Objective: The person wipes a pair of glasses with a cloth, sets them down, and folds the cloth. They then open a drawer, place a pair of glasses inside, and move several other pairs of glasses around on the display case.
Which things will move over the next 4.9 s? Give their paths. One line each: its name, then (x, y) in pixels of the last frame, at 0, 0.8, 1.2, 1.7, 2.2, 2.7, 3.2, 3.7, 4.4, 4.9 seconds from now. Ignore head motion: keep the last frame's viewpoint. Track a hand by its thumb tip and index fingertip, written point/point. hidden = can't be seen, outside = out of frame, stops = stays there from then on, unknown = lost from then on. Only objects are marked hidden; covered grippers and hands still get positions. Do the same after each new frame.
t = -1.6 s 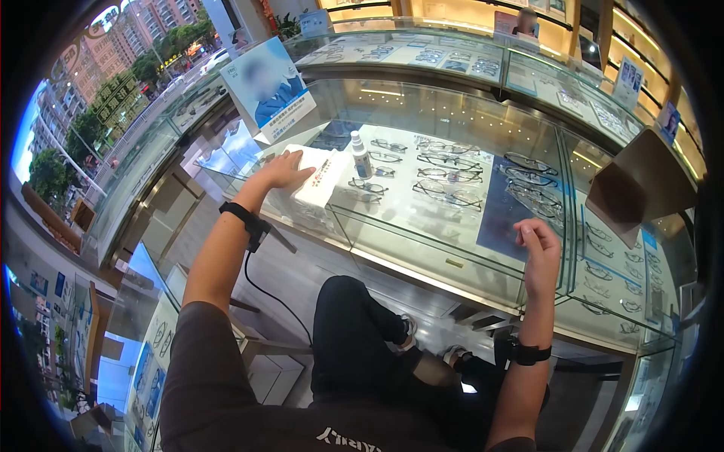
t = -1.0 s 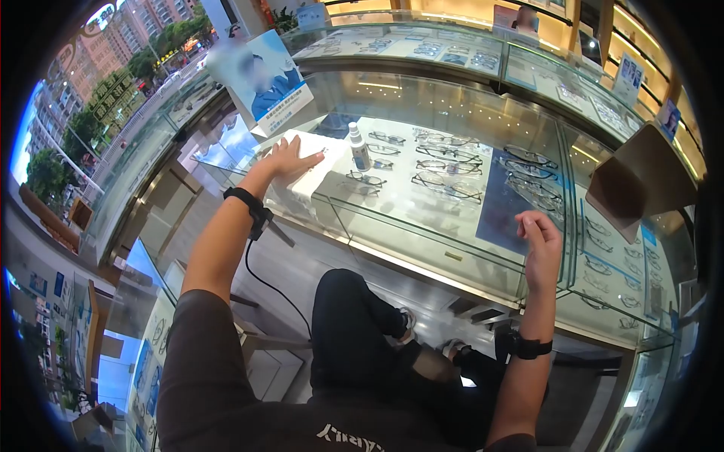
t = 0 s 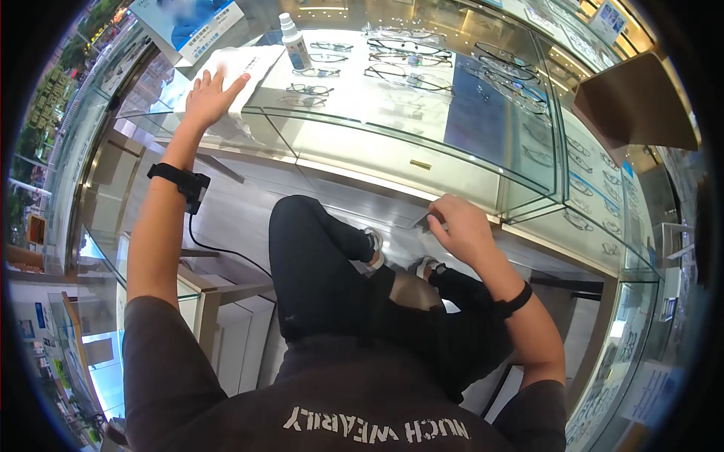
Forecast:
white drawer with wooden front: (390, 192) (397, 184) (399, 184) (394, 201) (378, 213) stops
glass display case door: (390, 160) (390, 160) (390, 160) (390, 160) (383, 187) (373, 203) (372, 225) (376, 235) stops
left hand: (246, 81)/(220, 66) (242, 82)/(220, 67) (239, 87)/(220, 69) (241, 82)/(219, 67) (243, 80)/(221, 66) (232, 76)/(219, 58) stops
right hand: (435, 220)/(436, 213) (435, 219)/(435, 197) (434, 217)/(433, 198) (419, 277)/(416, 262) (501, 231)/(504, 216) (496, 240)/(488, 238) (484, 278)/(477, 282) (587, 124)/(595, 124) (514, 68)/(514, 60) (517, 70)/(518, 66)

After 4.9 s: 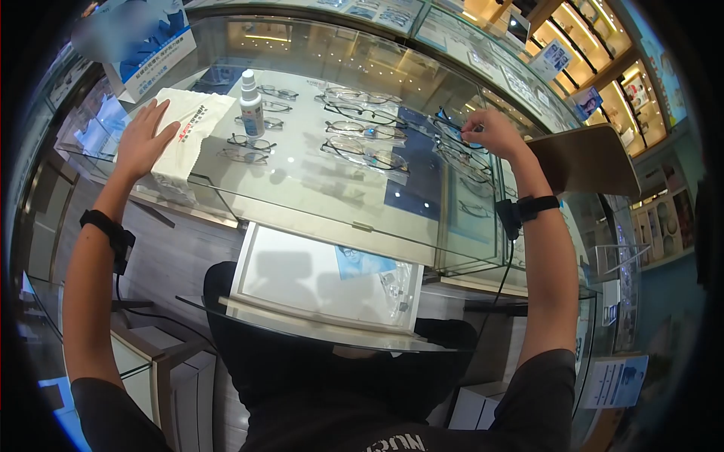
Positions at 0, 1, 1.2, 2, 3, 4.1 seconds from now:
dark-framed eyeglasses bunch: (457, 130) (341, 284) (347, 242) (425, 153) (426, 143) (419, 151)
right hand: (466, 137)/(468, 132) (360, 293)/(362, 287) (361, 252)/(363, 251) (422, 163)/(420, 160) (407, 159)/(423, 152) (403, 153)/(417, 145)

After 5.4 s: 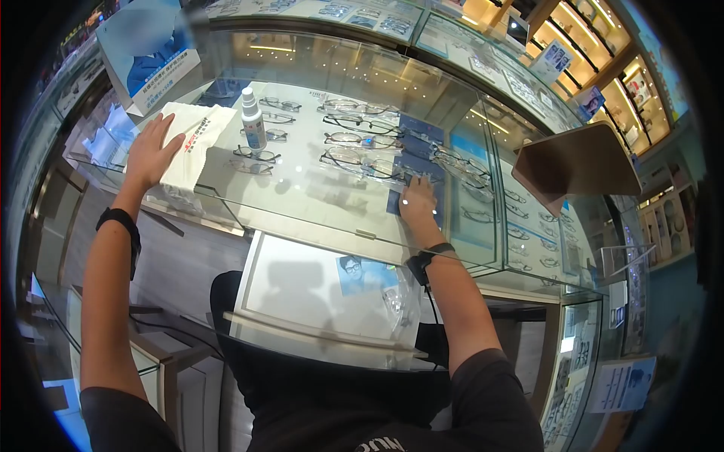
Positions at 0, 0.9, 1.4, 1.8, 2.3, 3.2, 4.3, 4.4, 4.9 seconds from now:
thin metal-framed eyeglasses bunch: (462, 168) (462, 168) (453, 163) (451, 165) (453, 163) (370, 305) (407, 204) stops
left hand: (180, 137)/(170, 115) (185, 139)/(169, 114) (195, 140)/(183, 111) (204, 151)/(184, 114) (204, 151)/(187, 114) (210, 156)/(196, 115) stops
right hand: (404, 189)/(414, 181) (313, 294)/(324, 286) (465, 185)/(472, 181) (471, 180)/(474, 173) (472, 180)/(476, 175) (395, 316)/(398, 313) (418, 210)/(417, 208) stops

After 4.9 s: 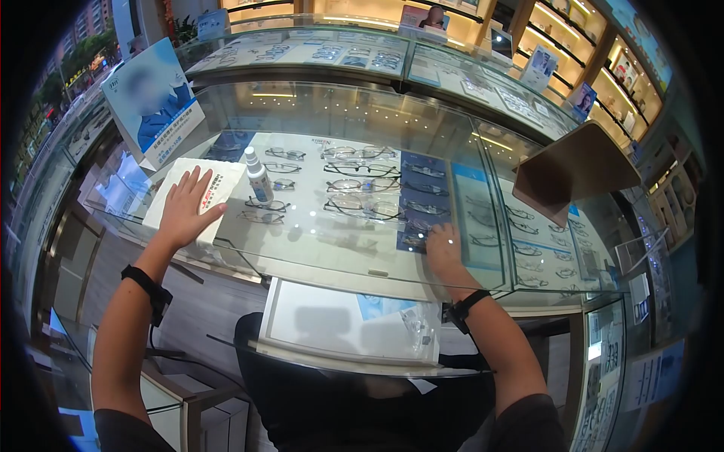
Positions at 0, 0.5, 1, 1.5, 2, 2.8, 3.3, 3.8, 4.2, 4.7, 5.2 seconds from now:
round wire-framed eyeglasses bunch: (363, 199) (363, 199) (363, 199) (363, 199) (352, 198) (316, 332) (315, 237) (314, 217) (314, 216) (316, 216) (321, 217)
right hand: (431, 244)/(431, 241) (430, 244)/(430, 229) (380, 288)/(378, 282) (374, 226)/(379, 213) (373, 209)/(374, 206) (331, 341)/(335, 336) (325, 244)/(323, 240) (322, 221)/(320, 218) (323, 225)/(322, 221) (300, 248)/(301, 239) (309, 264)/(316, 258)

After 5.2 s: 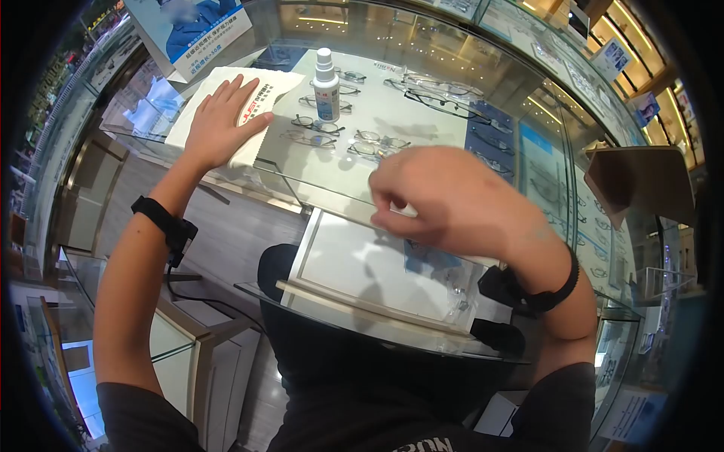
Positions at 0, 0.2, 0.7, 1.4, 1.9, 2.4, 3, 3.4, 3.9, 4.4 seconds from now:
black and clear eyeglasses bunch: (441, 96) (441, 96) (430, 107) (362, 188) (389, 110) stops
right hand: (392, 211)/(401, 204) (455, 106)/(456, 95) (453, 119)/(455, 114) (379, 200)/(381, 197) (405, 115)/(401, 113) (403, 113)/(403, 112) (399, 114)/(407, 114) (405, 111)/(406, 110) (409, 113)/(407, 110) (401, 118)/(400, 119)

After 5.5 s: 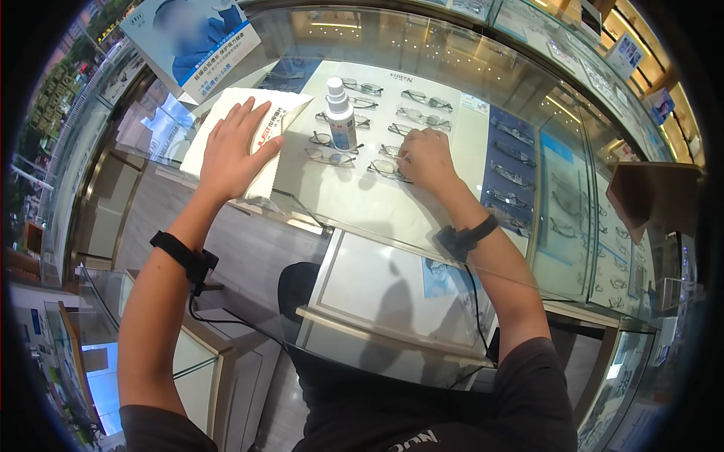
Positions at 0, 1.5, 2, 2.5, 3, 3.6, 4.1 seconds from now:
white drawer with wooden front: (402, 305) (402, 305) (402, 305) (402, 305) (407, 291) (427, 282) (435, 278)
glass display case door: (397, 322) (397, 322) (397, 322) (403, 314) (404, 303) (431, 277) (445, 264)
right hand: (404, 160)/(407, 161) (403, 276)/(404, 267) (476, 303)/(473, 292) (508, 362)/(509, 334) (496, 358)/(513, 324) (542, 330)/(602, 299) (552, 312)/(598, 246)

